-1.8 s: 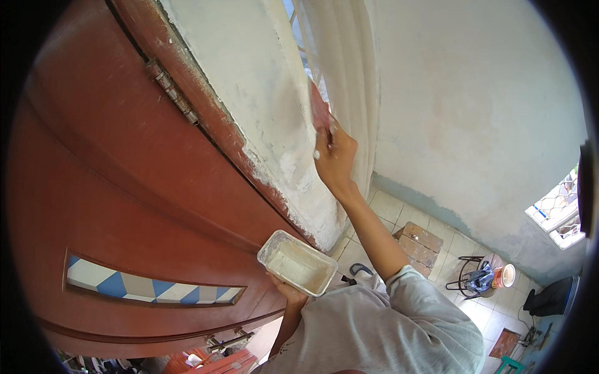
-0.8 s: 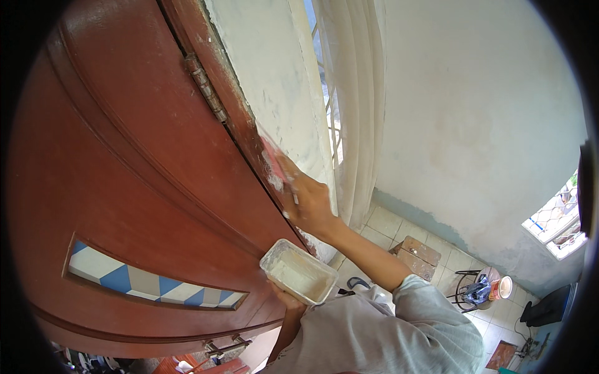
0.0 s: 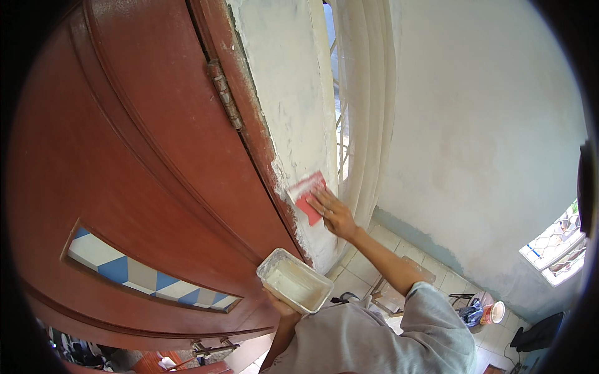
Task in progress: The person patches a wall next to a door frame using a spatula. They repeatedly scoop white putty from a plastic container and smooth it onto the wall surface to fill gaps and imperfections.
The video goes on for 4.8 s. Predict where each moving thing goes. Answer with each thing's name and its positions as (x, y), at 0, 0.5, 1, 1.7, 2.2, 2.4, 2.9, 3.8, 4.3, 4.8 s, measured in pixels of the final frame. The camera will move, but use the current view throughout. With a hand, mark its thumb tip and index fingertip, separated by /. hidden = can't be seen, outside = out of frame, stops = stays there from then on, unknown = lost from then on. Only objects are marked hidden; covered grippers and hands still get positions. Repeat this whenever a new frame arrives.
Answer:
red putty spatula: (310, 195) (339, 190) (299, 222) (326, 206) (315, 230) (333, 202) (342, 236) (343, 226) (306, 226) (309, 217)
clear plastic putty container: (295, 281) (293, 288) (287, 288) (291, 287) (287, 291) (289, 292) (302, 288) (307, 284) (295, 299) (285, 296)
left hand: (263, 288)/(282, 267) (261, 295)/(276, 280) (260, 293)/(278, 276) (266, 290)/(287, 276) (264, 293)/(283, 279) (264, 293)/(284, 279) (268, 290)/(286, 275) (288, 287)/(293, 276) (269, 296)/(286, 286) (258, 296)/(278, 283)
right hand: (327, 209)/(309, 199) (341, 206)/(340, 189) (309, 232)/(312, 210) (321, 221)/(327, 198) (318, 241)/(318, 223) (330, 216)/(330, 212) (350, 245)/(352, 233) (342, 235)/(340, 237) (308, 244)/(317, 219) (308, 237)/(307, 230)

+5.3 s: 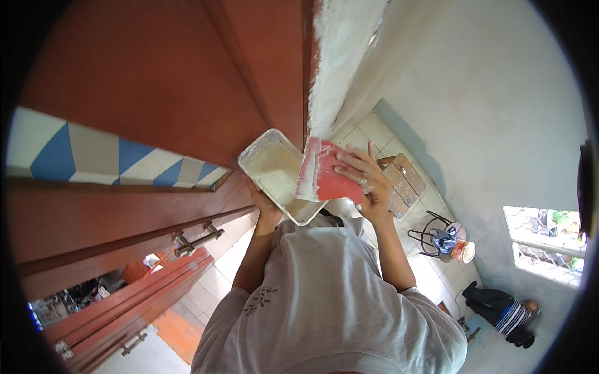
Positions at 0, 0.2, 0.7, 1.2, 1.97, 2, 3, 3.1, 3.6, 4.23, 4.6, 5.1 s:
red putty spatula: (328, 172) (316, 170) (271, 200) (269, 203) (296, 200) (301, 198) (357, 60) (350, 61) (361, 74) (331, 89) (352, 70) (349, 82)
clear plastic putty container: (279, 175) (281, 187) (270, 204) (276, 204) (284, 197) (285, 196) (287, 168) (288, 166) (288, 167) (288, 166) (289, 168) (284, 167)
left hand: (243, 176)/(265, 157) (248, 181)/(268, 164) (259, 196)/(273, 182) (261, 193)/(277, 184) (256, 187)/(275, 176) (256, 185)/(275, 174) (263, 165)/(278, 151) stops
right hand: (345, 181)/(341, 167) (330, 193)/(331, 178) (292, 213)/(283, 181) (281, 217)/(280, 178) (317, 206)/(315, 177) (321, 203)/(320, 175) (353, 75)/(365, 55) (340, 80)/(356, 56) (358, 91)/(361, 74) (335, 107)/(340, 81) (346, 85)/(358, 66) (350, 99)/(352, 83)

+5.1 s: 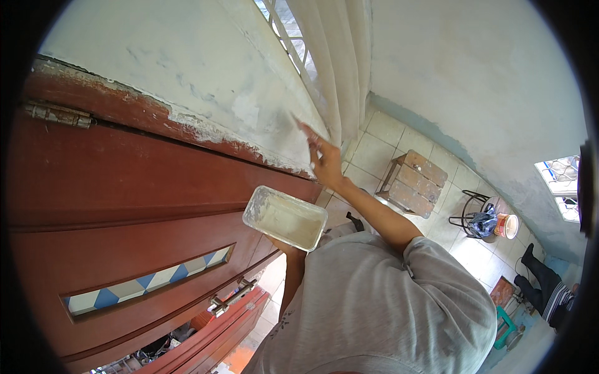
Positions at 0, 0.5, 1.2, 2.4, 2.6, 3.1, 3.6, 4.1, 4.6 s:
red putty spatula: (302, 128) (317, 97) (315, 103) (296, 149) (318, 136) (298, 141) (295, 120) (308, 115) (271, 151)
left hand: (264, 226)/(276, 206) (262, 228)/(273, 208) (263, 226)/(273, 208) (257, 230)/(267, 215) (257, 229)/(267, 213) stops
right hand: (311, 144)/(305, 129) (323, 103)/(321, 98) (322, 109)/(319, 102) (305, 160)/(299, 145) (322, 146)/(320, 135) (305, 151)/(300, 135) (302, 136)/(300, 116) (309, 133)/(306, 113) (285, 159)/(275, 138)

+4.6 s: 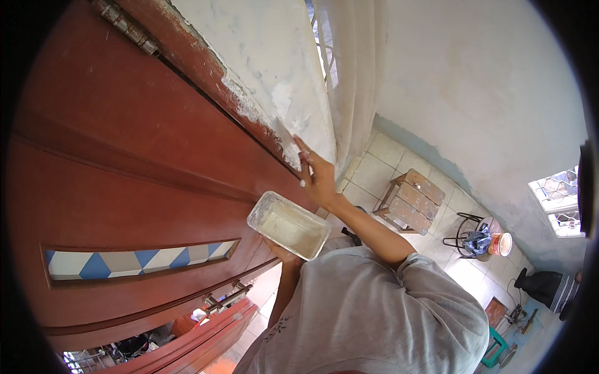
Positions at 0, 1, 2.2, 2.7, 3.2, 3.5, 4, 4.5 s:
red putty spatula: (294, 144) (316, 122) (322, 135) (328, 150) (331, 148) (342, 148) (347, 129) (343, 134)
clear plastic putty container: (289, 225) (285, 227) (285, 226) (294, 221) (300, 219) (311, 216) (319, 199) (319, 200)
left hand: (261, 233)/(277, 211) (263, 232)/(276, 212) (260, 233)/(274, 213) (269, 231)/(279, 213) (280, 232)/(287, 209) (288, 236)/(291, 215) (292, 221)/(299, 197) (293, 223)/(299, 202)
right hand: (306, 155)/(299, 132) (317, 133)/(321, 119) (330, 131)/(323, 129) (330, 153)/(326, 150) (338, 148)/(335, 145) (353, 145)/(346, 138) (362, 130)/(355, 136) (356, 137)/(357, 149)

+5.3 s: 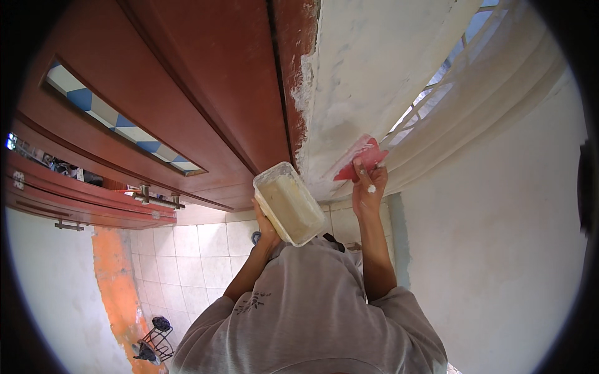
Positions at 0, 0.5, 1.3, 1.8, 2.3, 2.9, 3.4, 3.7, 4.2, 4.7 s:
red putty spatula: (359, 159) (340, 138) (340, 137) (343, 146) (356, 138) (368, 130) (353, 121) (371, 131) (375, 128) (343, 135)
right hand: (357, 161)/(366, 157) (336, 142)/(349, 137) (337, 137)/(350, 137) (338, 145)/(353, 147) (350, 139)/(364, 140) (361, 129)/(376, 130) (351, 124)/(367, 121) (367, 131)/(382, 132) (369, 127)/(383, 131) (341, 138)/(352, 137)

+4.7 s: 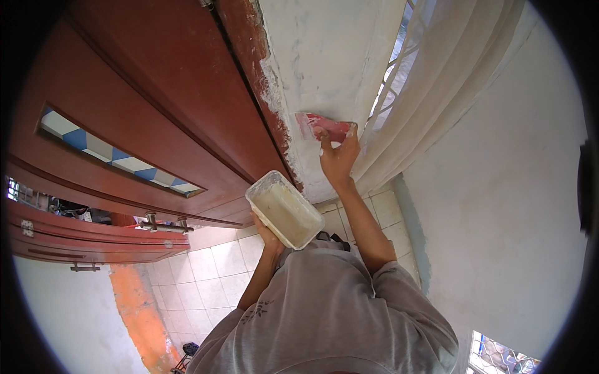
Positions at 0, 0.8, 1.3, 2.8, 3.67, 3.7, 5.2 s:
red putty spatula: (326, 128) (327, 140) (324, 159) (340, 155) (358, 179) (361, 178) (336, 152)
clear plastic putty container: (285, 209) (280, 212) (280, 214) (277, 219) (289, 208) (290, 207) (277, 204)
left hand: (252, 211)/(271, 196) (247, 213)/(264, 198) (248, 216)/(266, 202) (245, 221)/(262, 206) (254, 205)/(275, 192) (255, 204)/(277, 190) (242, 194)/(266, 186)
right hand: (325, 131)/(334, 129) (327, 142)/(337, 138) (324, 161)/(333, 156) (338, 155)/(346, 153) (361, 182)/(346, 171) (362, 182)/(345, 172) (340, 148)/(338, 152)

